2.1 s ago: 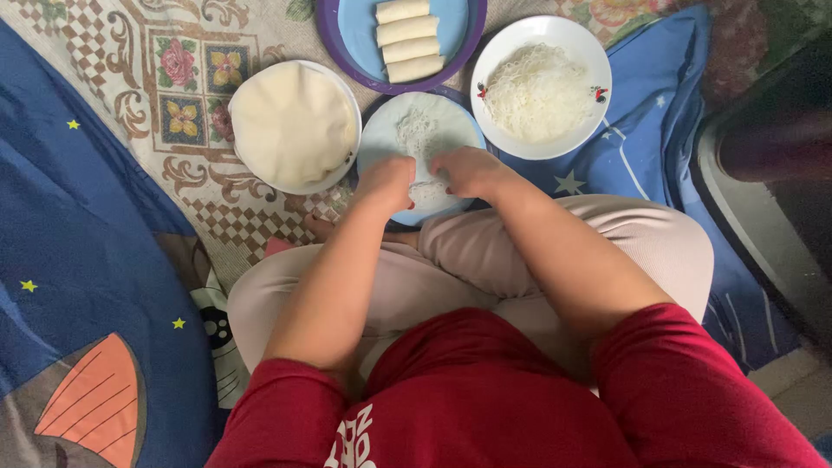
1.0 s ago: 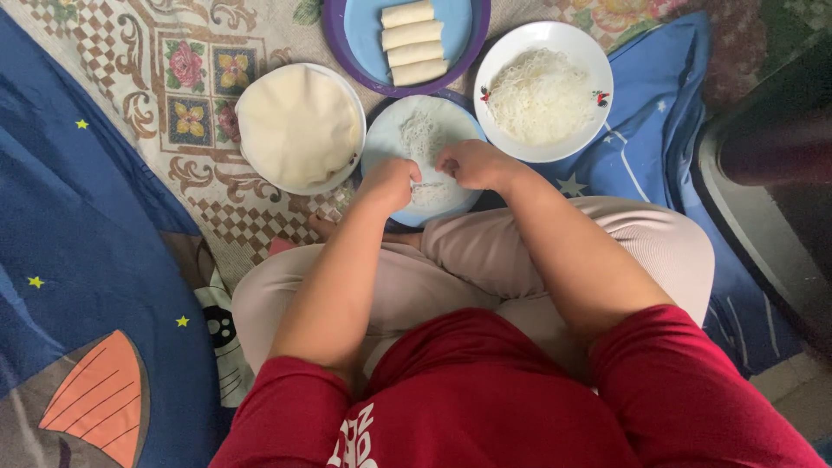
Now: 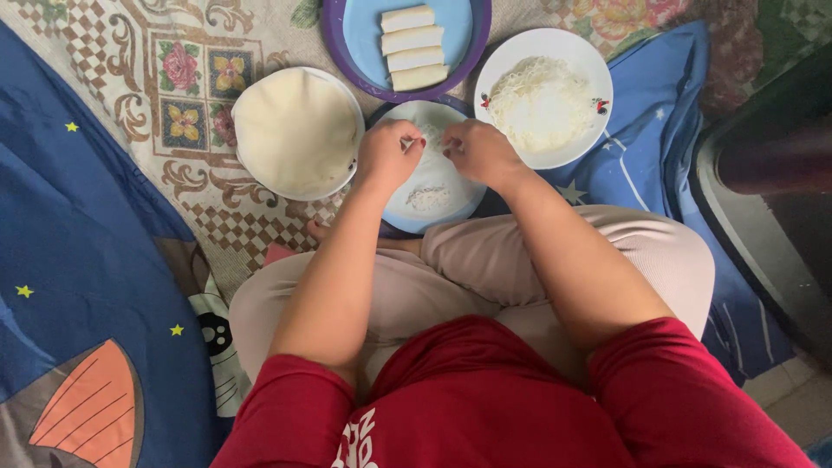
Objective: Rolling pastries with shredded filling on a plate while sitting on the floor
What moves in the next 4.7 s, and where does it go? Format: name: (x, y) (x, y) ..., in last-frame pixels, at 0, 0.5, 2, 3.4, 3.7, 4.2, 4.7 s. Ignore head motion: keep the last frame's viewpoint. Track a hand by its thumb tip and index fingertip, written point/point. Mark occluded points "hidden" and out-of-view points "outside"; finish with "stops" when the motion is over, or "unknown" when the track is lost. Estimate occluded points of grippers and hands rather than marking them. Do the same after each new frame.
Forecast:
pinch of white shredded filling: (430, 137) (424, 131) (412, 169) (428, 191) stops
left hand: (418, 142)/(416, 137) (411, 123)/(410, 117) (394, 176)/(396, 172) (408, 186)/(413, 188) (413, 178)/(416, 177) (417, 195)/(420, 192) (403, 186)/(409, 187)
right hand: (449, 150)/(445, 143) (434, 141)/(433, 131) (422, 176)/(419, 167) (446, 184)/(437, 179) (448, 176)/(432, 163) (444, 198)/(439, 193) (452, 183)/(446, 179)

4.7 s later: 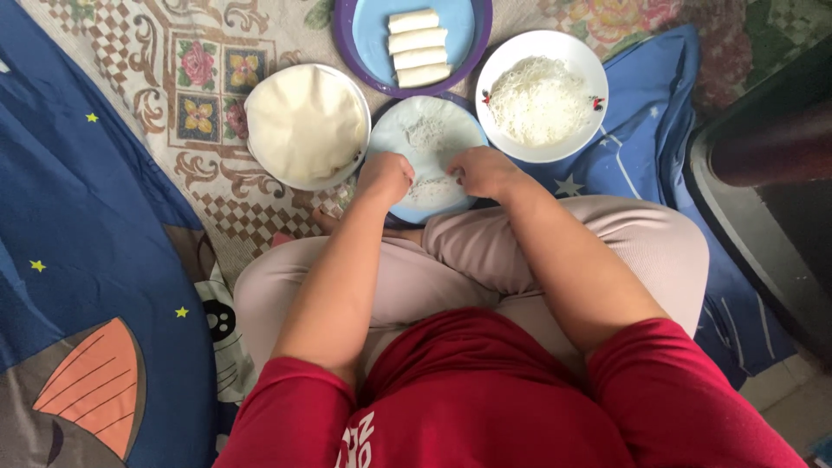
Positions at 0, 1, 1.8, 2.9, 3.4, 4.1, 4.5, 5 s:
pinch of white shredded filling: (432, 183) (440, 183) (438, 138) (435, 112) (434, 116) (424, 99) (439, 98) (445, 133)
left hand: (407, 178)/(414, 180) (433, 192)/(432, 189) (428, 151)/(429, 134) (431, 105)/(433, 97) (423, 96)/(421, 89) (405, 88)/(400, 85) (398, 129)/(406, 123) (409, 178)/(415, 144)
right hand: (455, 175)/(449, 172) (457, 160)/(449, 154) (457, 141)/(456, 134) (428, 135)/(432, 111) (434, 136)/(439, 130) (429, 117)/(433, 109) (437, 102)/(433, 90) (444, 133)/(438, 125)

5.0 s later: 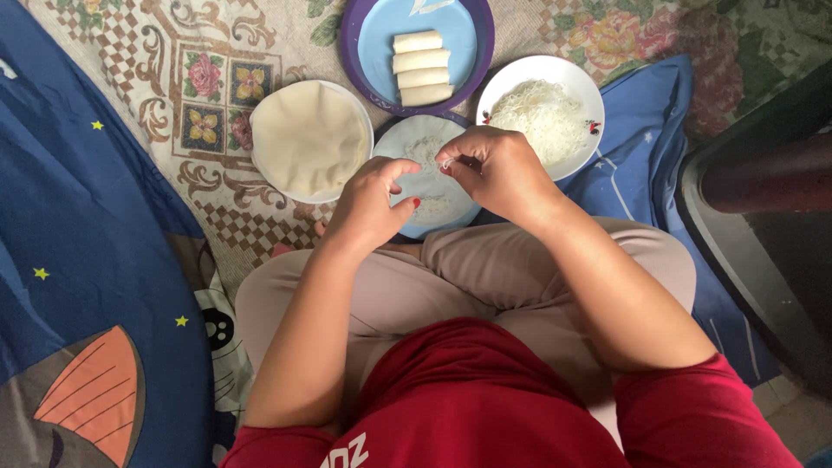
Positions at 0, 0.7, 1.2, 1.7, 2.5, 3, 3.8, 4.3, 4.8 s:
pinch of white shredded filling: (446, 164) (435, 205) (435, 201) (431, 206) (430, 209) (432, 207) (432, 198) (430, 203) (431, 158)
left hand: (409, 202)/(417, 170) (423, 208)/(423, 203) (409, 211)/(416, 203) (416, 213)/(421, 194) (402, 201)/(410, 193) (428, 214)/(430, 197) (416, 200)/(418, 194) (411, 187)/(416, 186) (405, 165)/(411, 157)
right hand: (445, 164)/(440, 156) (448, 205)/(445, 203) (459, 200)/(457, 194) (446, 213)/(440, 194) (458, 208)/(454, 204) (449, 217)/(445, 206) (455, 197)/(453, 196) (460, 177)/(457, 173) (454, 164)/(452, 158)

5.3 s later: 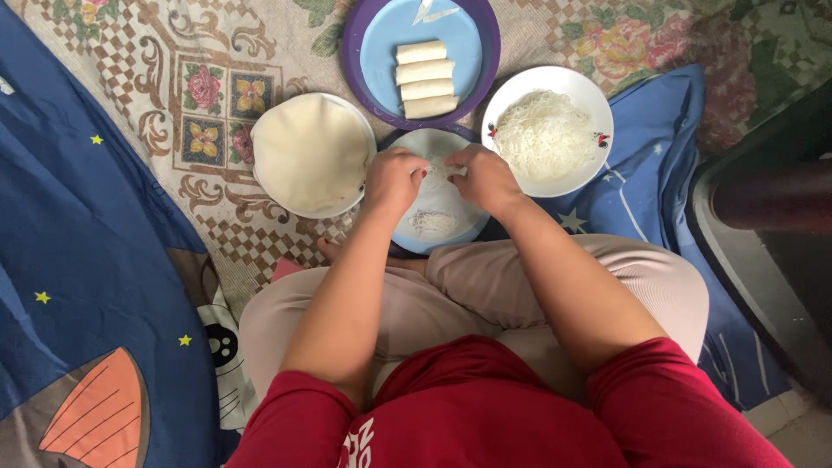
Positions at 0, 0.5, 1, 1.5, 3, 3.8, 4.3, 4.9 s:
pinch of white shredded filling: (438, 169) (430, 166) (429, 159) (436, 155) (454, 209) (433, 221) stops
left hand: (421, 172)/(425, 167) (428, 170)/(427, 164) (424, 168)/(426, 160) (439, 181)/(439, 155) (448, 217)/(450, 209) (422, 220)/(423, 218) (409, 219)/(417, 213) (402, 226)/(403, 218)
right hand: (454, 176)/(450, 163) (435, 167)/(434, 155) (442, 156)/(440, 153) (437, 153)/(440, 153) (452, 209)/(456, 186) (440, 219)/(441, 214) (469, 187)/(465, 186) (457, 193)/(460, 192)

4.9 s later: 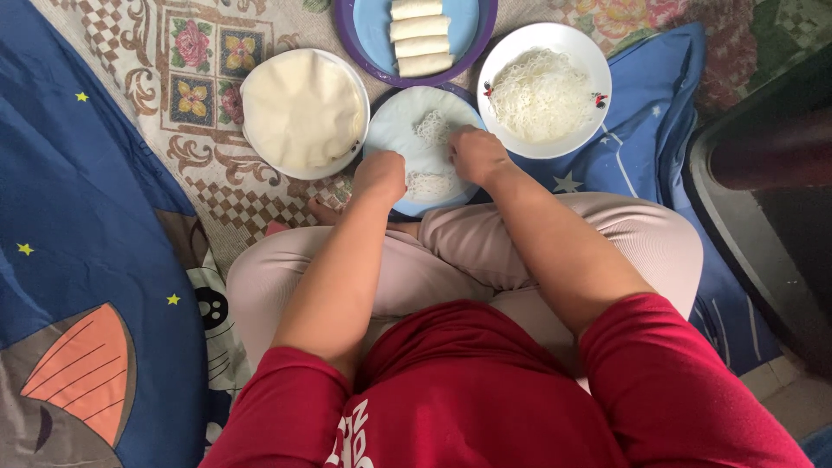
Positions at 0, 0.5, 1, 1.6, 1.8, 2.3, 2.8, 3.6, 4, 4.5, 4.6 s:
pinch of white shredded filling: (425, 185) (425, 185) (425, 180) (428, 173) (428, 173) (428, 173) (428, 173) (428, 173) (428, 173) (430, 109) (431, 113)
left hand: (396, 186)/(397, 179) (403, 183)/(409, 184) (409, 175)/(416, 168) (402, 156)/(405, 141) (403, 156)/(404, 135) (381, 121)/(378, 112) (380, 117)/(378, 110) (423, 137)/(427, 103) (422, 130)/(422, 122) (423, 112)/(421, 107) (422, 119)/(422, 110)
right hand: (453, 156)/(456, 155) (435, 178)/(432, 182) (469, 147)/(452, 142) (455, 148)/(435, 149) (467, 124)/(452, 115) (465, 112)/(468, 102) (465, 104)/(464, 100) (440, 119)/(437, 115) (445, 112)/(438, 105) (443, 125)/(433, 110) (443, 122)/(436, 119)

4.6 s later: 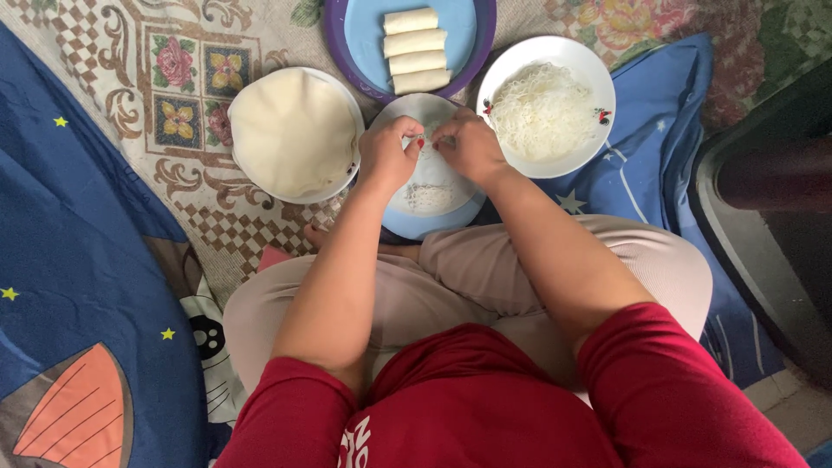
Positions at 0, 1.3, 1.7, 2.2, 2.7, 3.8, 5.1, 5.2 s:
pinch of white shredded filling: (428, 139) (425, 194) (421, 135) (422, 113) (422, 122) (423, 121) (425, 125) (429, 133)
left hand: (419, 142)/(419, 133) (411, 145)/(414, 141) (415, 136)/(418, 127) (415, 142)/(419, 98) (418, 133)/(418, 122) (418, 132)/(421, 127) (384, 137)/(390, 132) (385, 136)/(392, 132)
right hand: (440, 143)/(433, 141) (430, 196)/(435, 193) (430, 145)/(420, 126) (424, 123)/(427, 115) (429, 119)/(433, 115) (430, 116)/(428, 111) (433, 124)/(428, 118) (438, 133)/(429, 126)

